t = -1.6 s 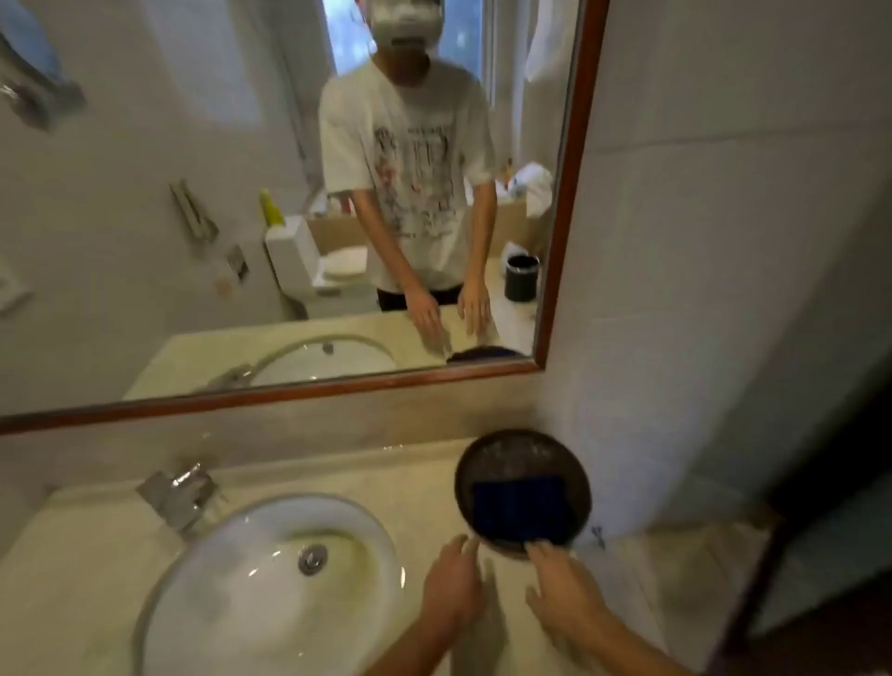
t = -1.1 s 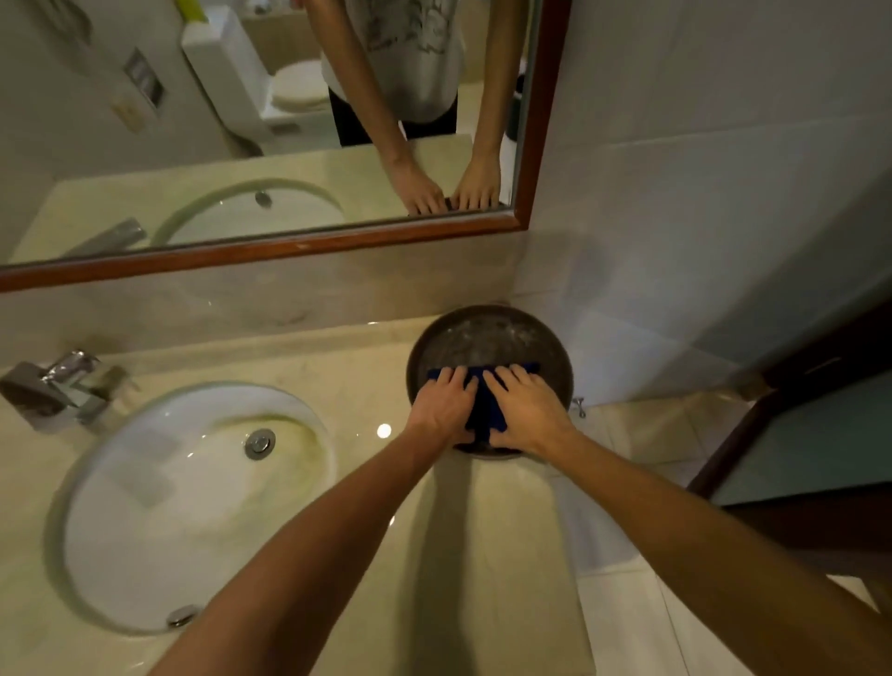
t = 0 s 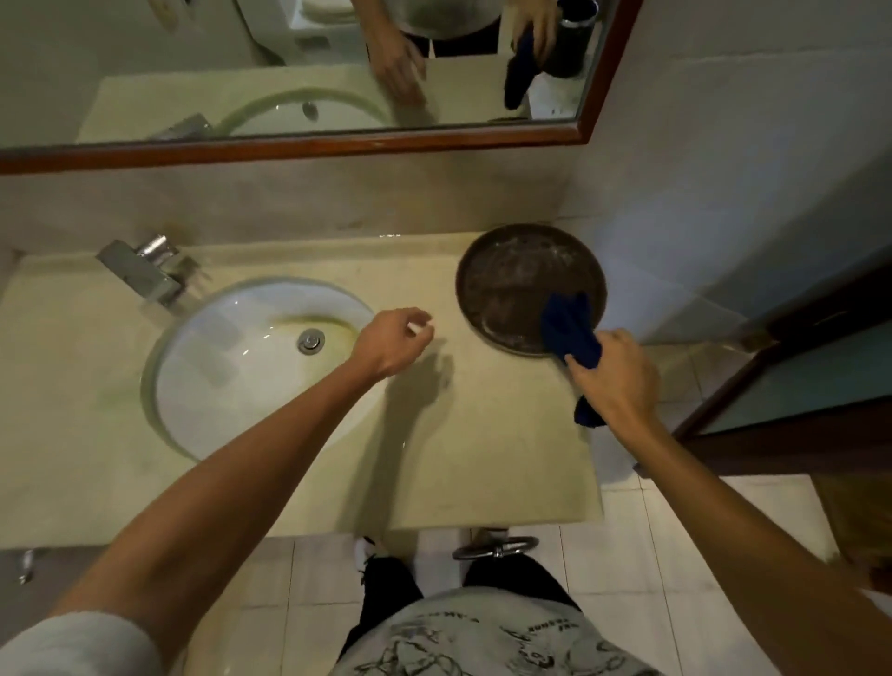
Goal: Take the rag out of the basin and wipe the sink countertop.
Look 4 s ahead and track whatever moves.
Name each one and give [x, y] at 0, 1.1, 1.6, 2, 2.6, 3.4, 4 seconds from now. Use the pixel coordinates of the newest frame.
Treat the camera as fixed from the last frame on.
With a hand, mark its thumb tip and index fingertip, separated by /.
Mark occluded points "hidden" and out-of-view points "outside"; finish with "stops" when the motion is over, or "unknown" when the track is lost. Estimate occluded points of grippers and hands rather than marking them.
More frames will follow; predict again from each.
dark blue rag: [576, 348] [317, 392] [549, 417] [558, 451] [350, 463] [389, 411] [281, 468]
left hand: [432, 327]/[430, 321] [281, 404]/[292, 416] [271, 409]/[274, 431] [269, 407]/[272, 432] [267, 406]/[289, 421] [231, 415]/[241, 438] [230, 414]/[236, 435]
right hand: [574, 355]/[586, 363] [328, 381]/[332, 378] [553, 414]/[555, 400] [551, 459]/[565, 443] [345, 464]/[360, 448] [389, 410]/[400, 391] [286, 468]/[303, 458]

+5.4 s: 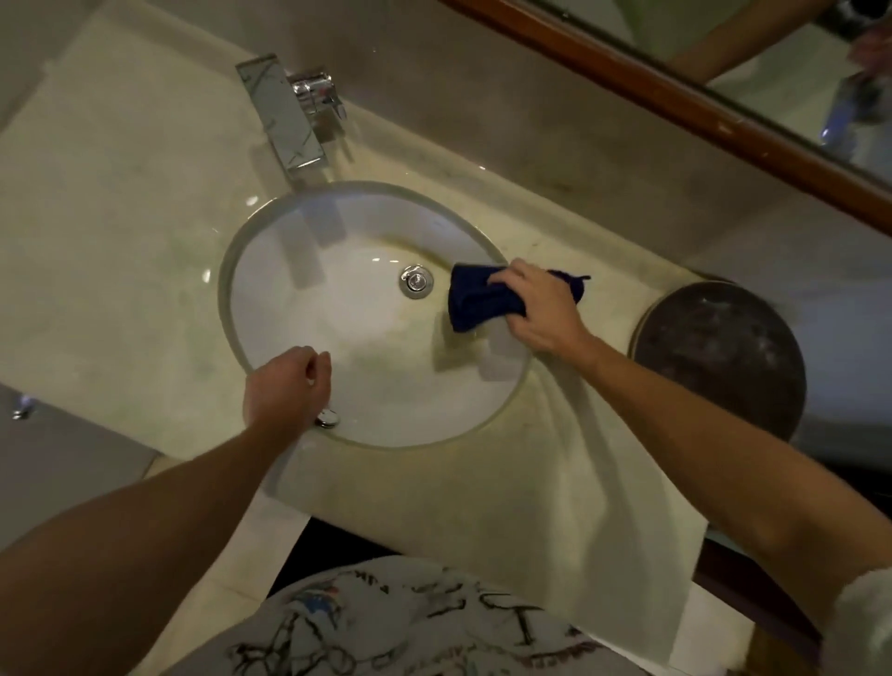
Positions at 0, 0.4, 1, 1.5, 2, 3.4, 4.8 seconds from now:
dark blue rag: [502, 293] [551, 228] [560, 274] [379, 404] [504, 379] [552, 265] [565, 235]
right hand: [510, 311]/[491, 284] [577, 241]/[565, 205] [566, 303]/[572, 266] [379, 417]/[393, 399] [512, 373]/[508, 362] [552, 288]/[564, 249] [569, 238]/[572, 206]

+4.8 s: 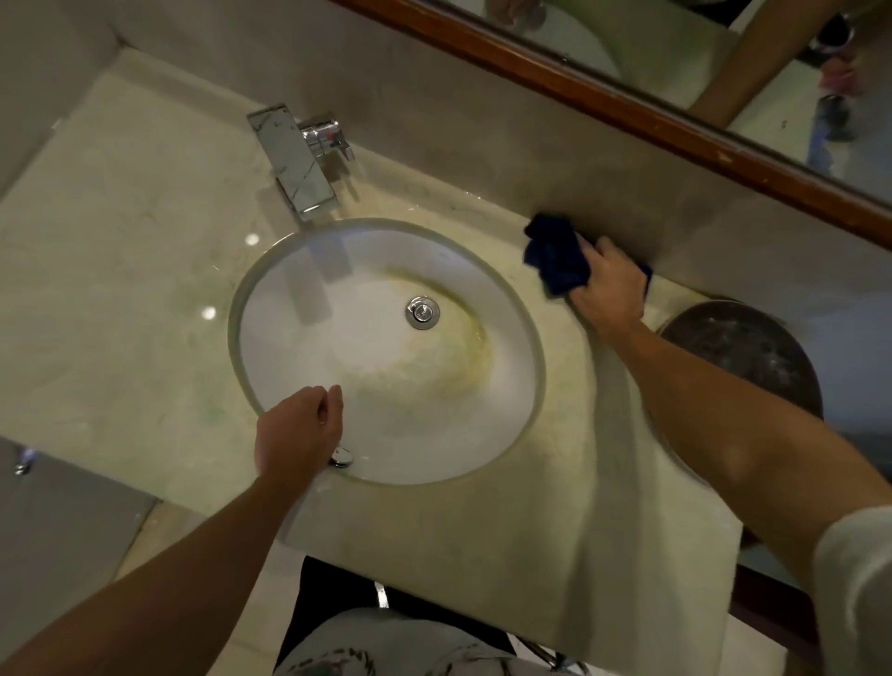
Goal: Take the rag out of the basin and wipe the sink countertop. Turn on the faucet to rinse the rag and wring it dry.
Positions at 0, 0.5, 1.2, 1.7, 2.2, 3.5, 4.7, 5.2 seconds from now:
dark blue rag: [571, 262] [568, 314] [664, 511] [520, 544] [610, 449] [331, 483] [373, 296] [351, 273]
left hand: [333, 392]/[318, 428] [335, 393]/[319, 431] [332, 391]/[320, 432] [334, 392]/[322, 433] [333, 389]/[320, 431] [290, 340]/[337, 373] [376, 306]/[369, 287] [340, 287]/[335, 272]
right hand: [576, 265]/[577, 234] [559, 326]/[568, 286] [649, 528]/[675, 503] [486, 560]/[537, 522] [603, 459]/[613, 449] [342, 475]/[329, 493] [435, 273]/[433, 248] [338, 151]/[337, 141]

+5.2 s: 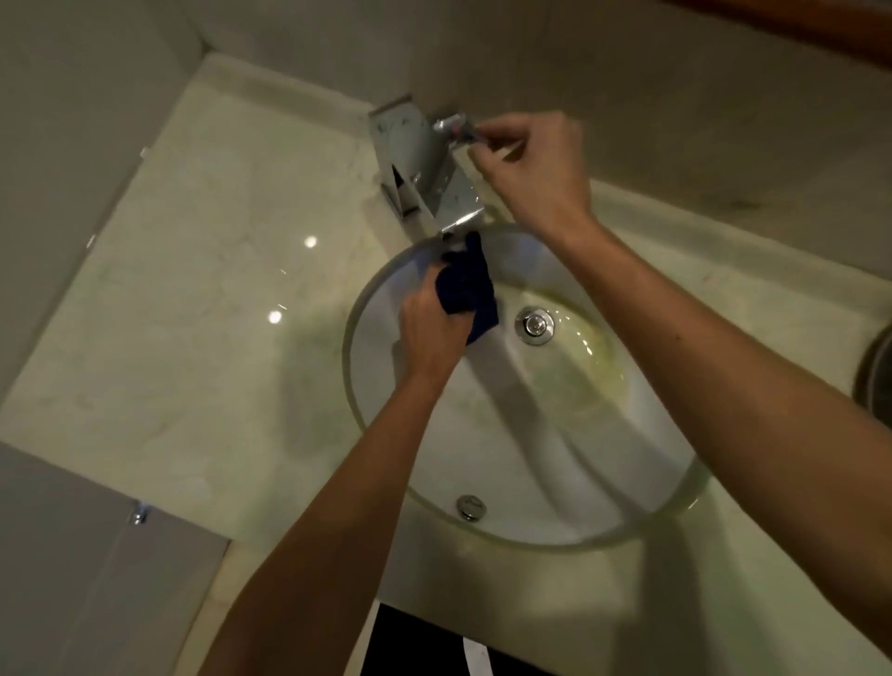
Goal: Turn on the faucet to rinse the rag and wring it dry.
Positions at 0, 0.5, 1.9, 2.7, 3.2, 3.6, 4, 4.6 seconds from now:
dark blue rag: [468, 287] [470, 287] [451, 292] [457, 298] [526, 343] [526, 345] [526, 348] [517, 354]
chrome faucet handle: [463, 132] [481, 122] [481, 122] [469, 130] stops
left hand: [457, 304]/[449, 286] [479, 293]/[458, 276] [481, 282]/[443, 269] [484, 284]/[452, 269] [535, 276]/[529, 269] unknown
right hand: [473, 142]/[467, 129] [529, 170]/[525, 218] [459, 313]/[453, 295] [507, 187]/[496, 126] [541, 299]/[473, 342] unknown

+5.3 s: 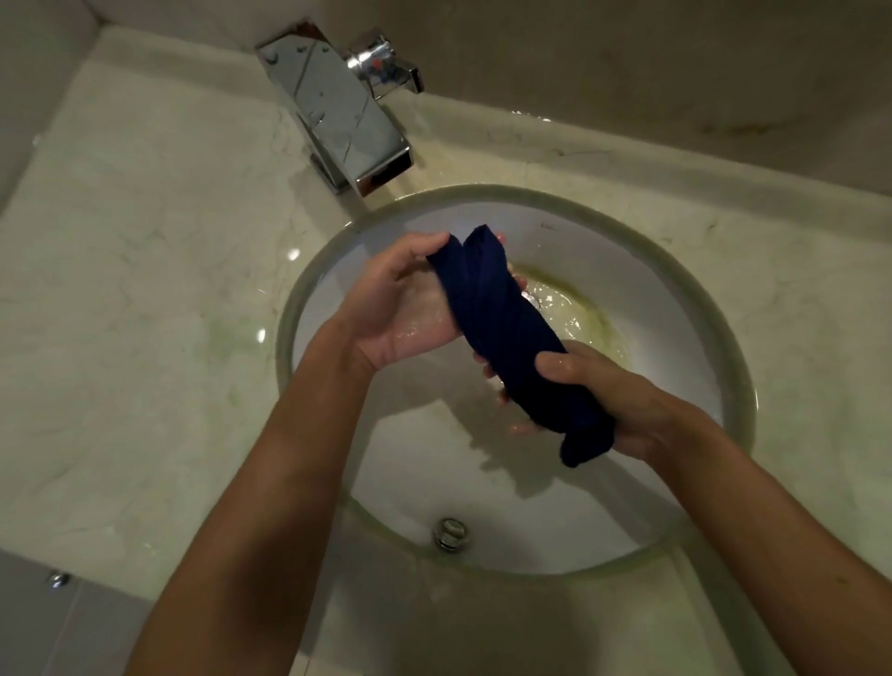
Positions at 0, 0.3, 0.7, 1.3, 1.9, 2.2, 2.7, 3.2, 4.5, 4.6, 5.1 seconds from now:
dark blue rag: [516, 339] [533, 323] [531, 324] [497, 350] [493, 339] [539, 304] [537, 307] [500, 342] [566, 305] [565, 317] [666, 341]
left hand: [473, 244]/[512, 255] [478, 223]/[510, 241] [495, 228]/[505, 199] [509, 280]/[503, 295] [498, 273]/[501, 281] [481, 243]/[512, 232] [540, 182]/[555, 181] [505, 265]/[504, 277] [521, 245]/[518, 256] [528, 265]/[529, 245] [565, 232]/[546, 267]
right hand: [525, 376]/[484, 366] [545, 298]/[470, 328] [546, 316]/[474, 334] [476, 374]/[487, 362] [487, 377]/[508, 371] [543, 330]/[487, 329] [537, 356]/[499, 348] [470, 372]/[489, 359] [526, 371]/[571, 309] [556, 380]/[562, 317] [774, 282]/[750, 253]

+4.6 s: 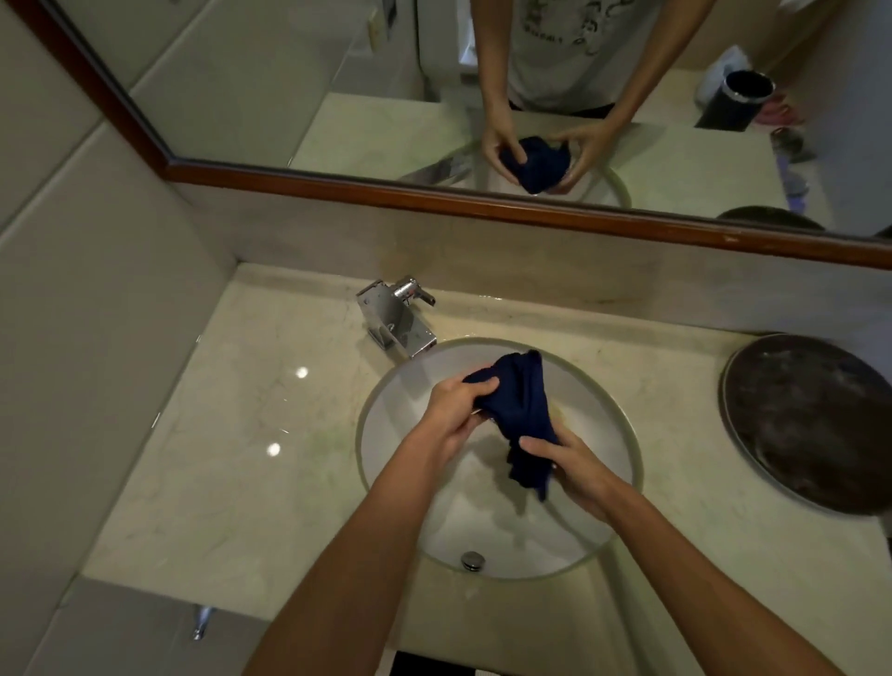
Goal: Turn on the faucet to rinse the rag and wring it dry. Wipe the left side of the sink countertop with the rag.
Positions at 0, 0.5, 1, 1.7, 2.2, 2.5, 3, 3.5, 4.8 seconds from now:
dark blue rag: [520, 411] [556, 418] [574, 427] [504, 442] [312, 406] [261, 321] [280, 279] [292, 282] [268, 315]
left hand: [498, 387]/[498, 375] [508, 379]/[504, 391] [549, 437]/[513, 392] [460, 452]/[455, 426] [269, 383]/[265, 373] [223, 285]/[211, 287] [268, 316]/[266, 275] [265, 296]/[277, 276] [252, 331]/[253, 304]
right hand: [517, 442]/[520, 411] [590, 391]/[580, 380] [599, 399]/[592, 388] [541, 450]/[559, 444] [341, 395]/[356, 407] [281, 297]/[299, 313] [350, 281]/[351, 289] [364, 290]/[365, 292] [359, 289]/[366, 292]

